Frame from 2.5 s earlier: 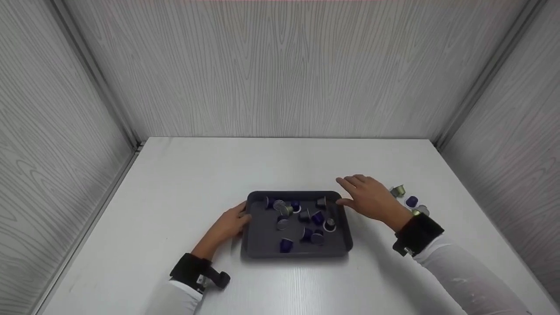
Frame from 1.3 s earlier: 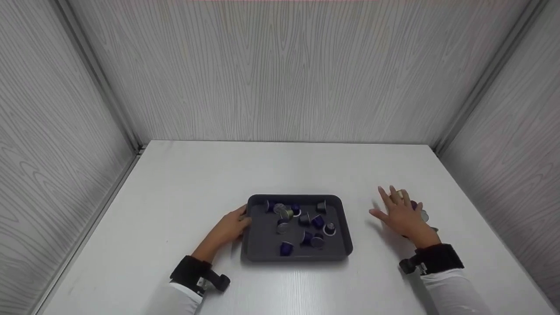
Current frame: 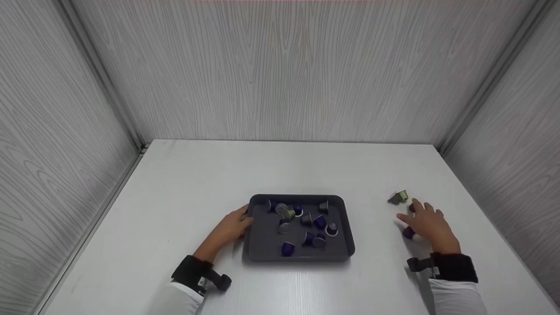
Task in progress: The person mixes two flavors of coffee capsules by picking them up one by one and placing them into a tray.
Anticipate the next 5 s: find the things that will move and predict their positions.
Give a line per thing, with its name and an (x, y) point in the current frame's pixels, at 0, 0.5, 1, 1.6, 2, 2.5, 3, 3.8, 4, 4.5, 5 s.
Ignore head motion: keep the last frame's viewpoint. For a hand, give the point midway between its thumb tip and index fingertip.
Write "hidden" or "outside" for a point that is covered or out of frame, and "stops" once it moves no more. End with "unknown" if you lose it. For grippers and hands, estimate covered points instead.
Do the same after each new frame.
olive coffee capsule: hidden hidden (406, 214) (401, 216) (395, 213) (379, 209) (357, 217) (339, 241) (338, 244) (337, 247) (341, 247)
right hand: (402, 204) (402, 209) (401, 211) (397, 212) (391, 206) (373, 202) (350, 211) (334, 236) (332, 239) (331, 240) (338, 222)

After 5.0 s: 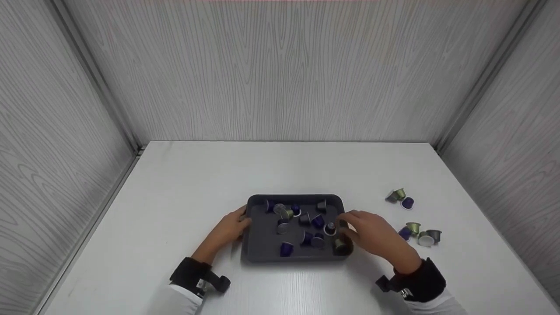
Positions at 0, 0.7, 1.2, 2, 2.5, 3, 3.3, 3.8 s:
blue coffee capsule: (408, 202) (408, 202) (408, 202) (408, 202) (408, 202) (405, 205) (403, 209) (401, 213)
right hand: (336, 222) (354, 202) (367, 197) (388, 205) (398, 205) (398, 203) (396, 203) (395, 207)

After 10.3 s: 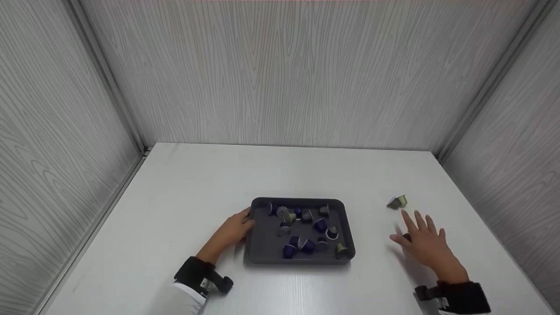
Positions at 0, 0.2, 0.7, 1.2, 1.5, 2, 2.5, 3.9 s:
green coffee capsule: (413, 233) (413, 233) (413, 233) (413, 233) (408, 234) (408, 233) (407, 225) (329, 205)
right hand: (393, 219) (395, 220) (400, 226) (401, 229) (401, 232) (403, 229) (399, 222) (324, 202)

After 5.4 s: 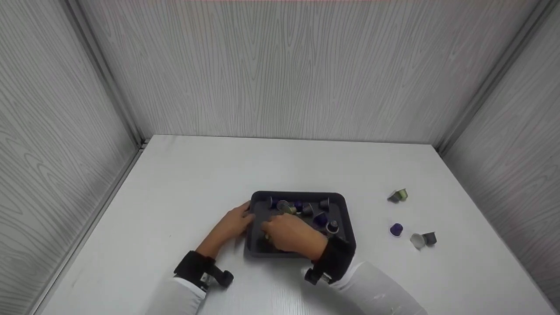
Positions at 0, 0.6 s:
right hand: (266, 231) (279, 224)

